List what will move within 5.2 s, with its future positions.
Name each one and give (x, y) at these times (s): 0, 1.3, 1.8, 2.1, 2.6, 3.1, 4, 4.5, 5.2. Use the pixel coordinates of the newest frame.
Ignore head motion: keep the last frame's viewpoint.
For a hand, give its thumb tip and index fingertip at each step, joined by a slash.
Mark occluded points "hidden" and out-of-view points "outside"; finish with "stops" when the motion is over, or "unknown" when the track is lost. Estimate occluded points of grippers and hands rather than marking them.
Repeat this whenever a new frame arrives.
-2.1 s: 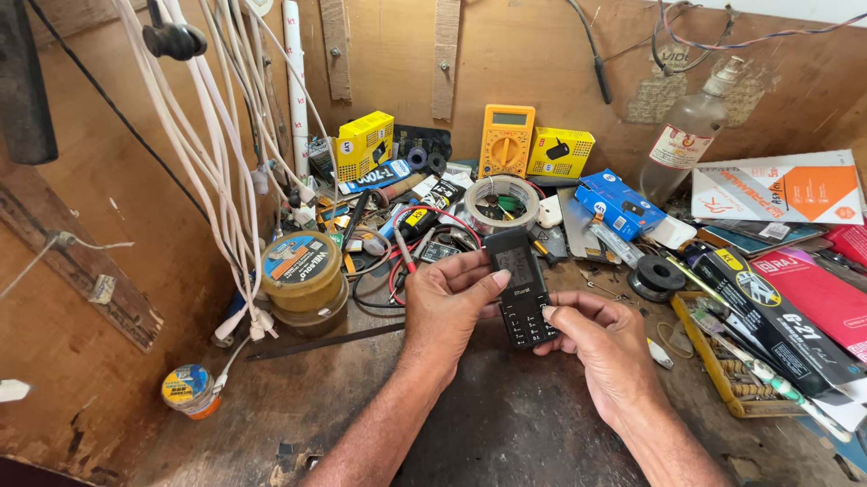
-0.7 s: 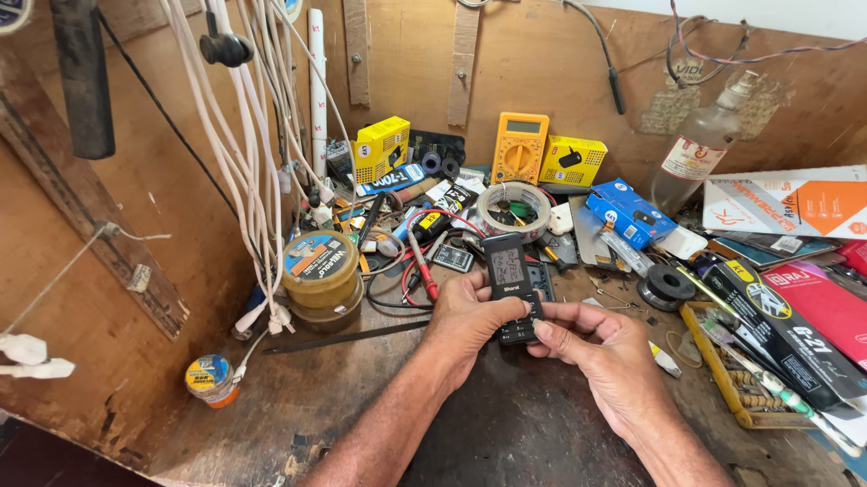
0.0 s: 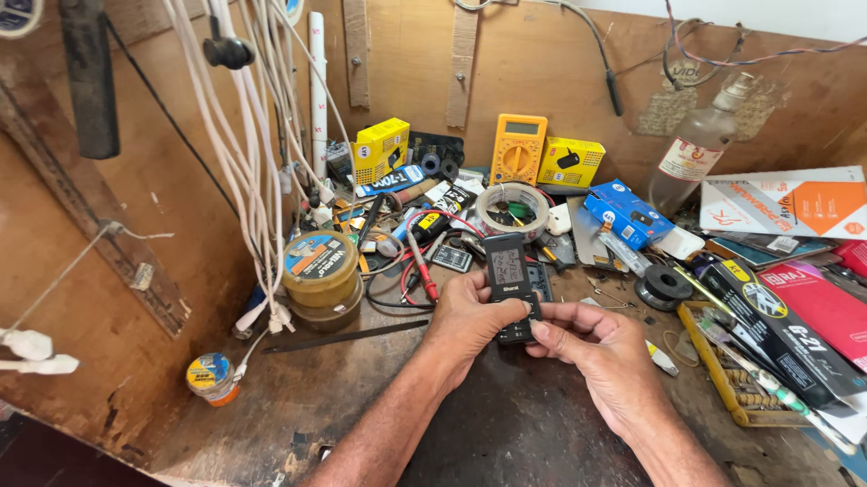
black keypad mobile phone: (512, 288) (514, 285) (513, 284) (514, 284) (523, 279) (535, 274) (534, 269) (536, 266) (524, 275)
left hand: (523, 307)/(523, 285) (524, 313)/(525, 285) (523, 313)/(524, 285) (528, 319)/(528, 287) (522, 310)/(528, 280) (521, 300)/(524, 293) (519, 293)/(524, 288) (520, 289)/(525, 286) (535, 299)/(534, 293)
right hand: (543, 328)/(534, 313) (552, 326)/(538, 311) (550, 327)/(539, 311) (551, 328)/(539, 311) (558, 321)/(546, 305) (567, 315)/(557, 307) (572, 307)/(559, 308) (575, 305)/(562, 303) (553, 322)/(544, 312)

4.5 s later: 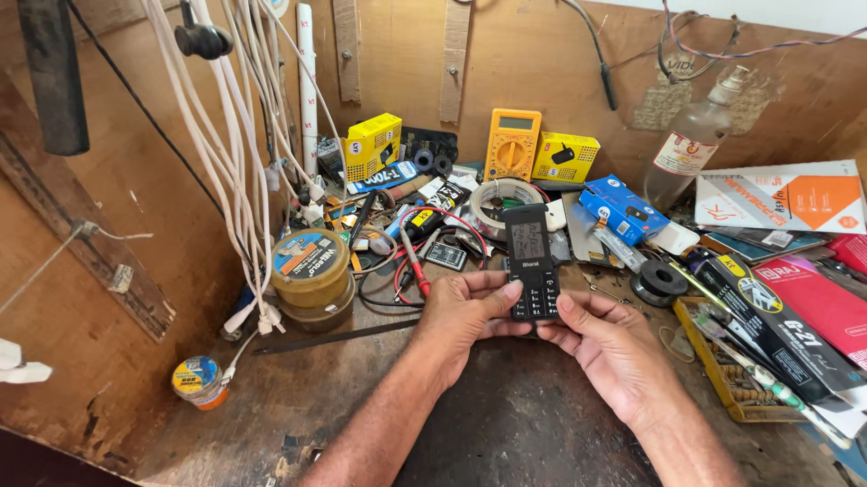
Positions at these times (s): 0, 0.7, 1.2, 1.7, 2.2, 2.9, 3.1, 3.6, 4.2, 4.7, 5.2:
black keypad mobile phone: (531, 262) (519, 271) (517, 272) (518, 273) (519, 272) (512, 271) (506, 274) (495, 279) (517, 295) (522, 303) (523, 305)
left hand: (515, 286)/(520, 283) (531, 296)/(529, 290) (529, 295)/(527, 289) (530, 297)/(528, 291) (529, 289)/(530, 288) (501, 252)/(530, 260) (477, 254)/(524, 262) (463, 253)/(514, 252) (497, 260)/(529, 265) (507, 262)/(546, 275) (502, 259)/(545, 275)
right hand: (570, 301)/(557, 299) (549, 319)/(539, 308) (548, 318)/(538, 309) (547, 320)/(539, 310) (548, 321)/(539, 309) (545, 316)/(553, 297) (527, 328)/(539, 305) (535, 320)/(544, 295) (523, 323)/(532, 287) (558, 280)/(553, 257) (545, 257)/(543, 244)

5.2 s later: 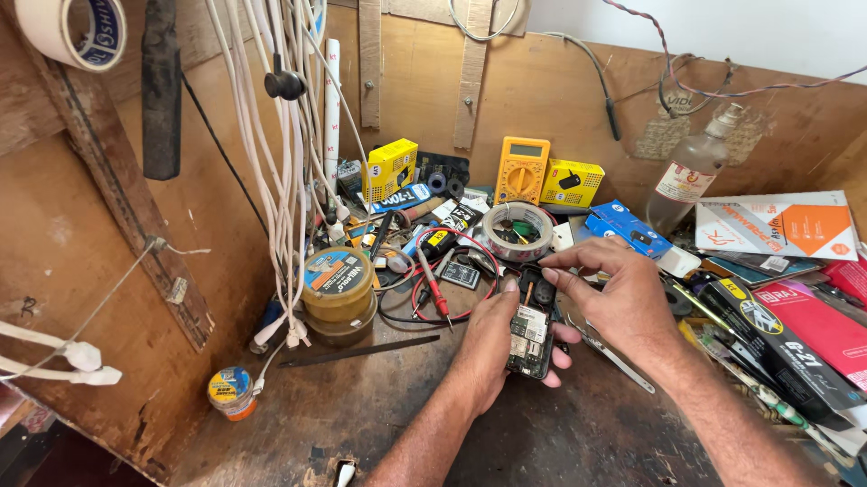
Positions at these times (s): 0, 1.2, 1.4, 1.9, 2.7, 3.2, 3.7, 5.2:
left hand: (510, 279)/(552, 295) (515, 288)/(553, 298) (516, 286)/(556, 302) (523, 290)/(555, 305) (522, 290)/(560, 305) (519, 293)/(552, 307) (519, 295)/(547, 288) (516, 287)/(541, 302)
right hand: (553, 278)/(550, 266) (569, 292)/(568, 279) (567, 293)/(567, 284) (570, 284)/(568, 279) (569, 289)/(566, 283) (563, 289)/(566, 286) (562, 294)/(556, 297) (542, 299)/(543, 309)

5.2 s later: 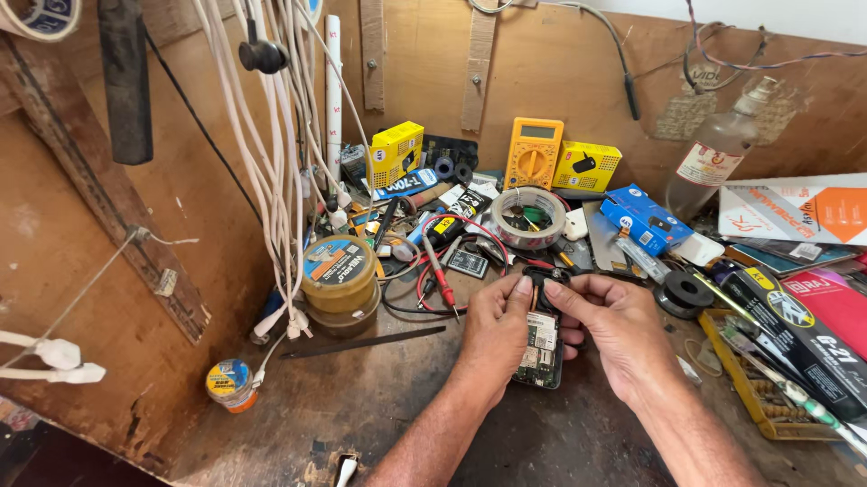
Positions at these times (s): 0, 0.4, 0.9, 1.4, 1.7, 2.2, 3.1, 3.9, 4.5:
black keypad mobile phone: (540, 329) (549, 319) (538, 312) (522, 311) (507, 279) (503, 287) (528, 290) (541, 298) (538, 300)
left hand: (527, 276)/(553, 291) (560, 315)/(559, 274) (544, 311)/(547, 279) (530, 306)/(533, 283) (515, 273)/(519, 254) (511, 280)/(512, 260) (533, 299)/(532, 269) (531, 301)/(528, 276) (527, 302)/(517, 274)
right hand: (554, 288)/(555, 298) (562, 279)/(558, 283) (596, 288)/(593, 281) (591, 301)/(596, 293) (583, 313)/(592, 305) (554, 343)/(571, 338) (558, 324)/(575, 325) (600, 300)/(597, 277) (569, 278)/(567, 271)

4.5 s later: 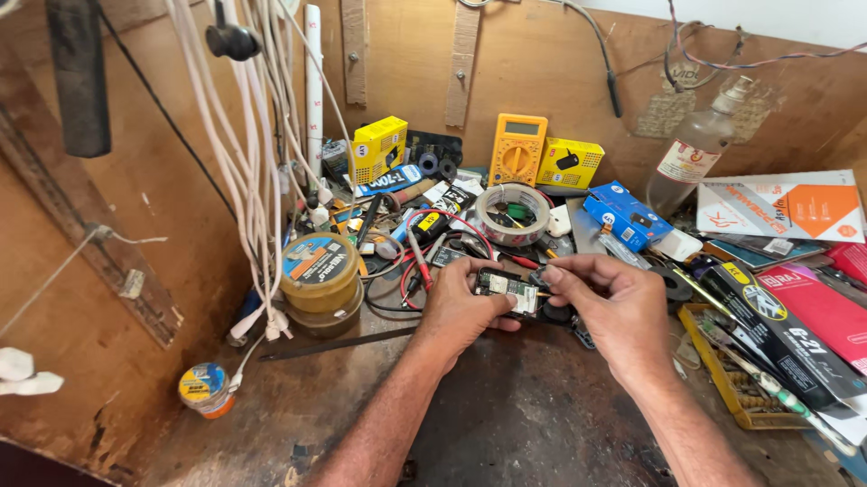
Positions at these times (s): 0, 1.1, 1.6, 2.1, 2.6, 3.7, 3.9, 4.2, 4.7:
left hand: (511, 299)/(501, 271) (522, 299)/(514, 275) (521, 298)/(513, 273) (521, 299)/(514, 274) (523, 299)/(517, 273) stops
right hand: (552, 275)/(551, 267) (535, 311)/(546, 299) (535, 311)/(549, 306) (551, 282)/(559, 277) (550, 278)/(550, 275) (539, 278)/(549, 279) (539, 277)/(548, 279) (537, 277)/(545, 277) (534, 282)/(543, 277)

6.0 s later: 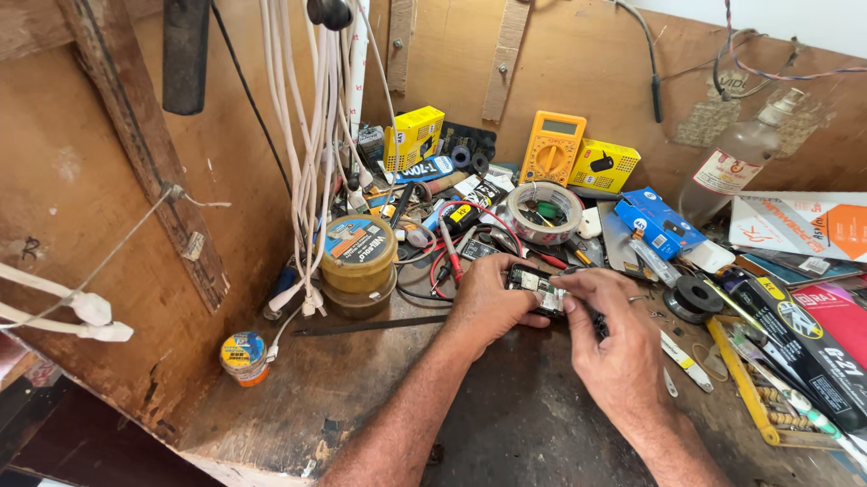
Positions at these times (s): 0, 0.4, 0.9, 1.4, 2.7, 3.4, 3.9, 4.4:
black keypad mobile phone: (551, 296) (545, 294) (550, 292) (548, 297) (543, 317) (545, 320) (538, 311) (545, 323)
left hand: (543, 294)/(542, 274) (541, 297)/(540, 274) (531, 297)/(531, 271) (531, 304)/(530, 280) (548, 323)/(547, 299) (552, 323)/(550, 297) (543, 304)/(548, 287) (553, 317)/(557, 299)
right hand: (569, 300)/(565, 281) (557, 311)/(554, 289) (593, 290)/(607, 274) (595, 295)/(613, 280) (589, 292)/(596, 278) (580, 297)/(581, 281) (589, 294)/(594, 279) (584, 273)/(567, 281)

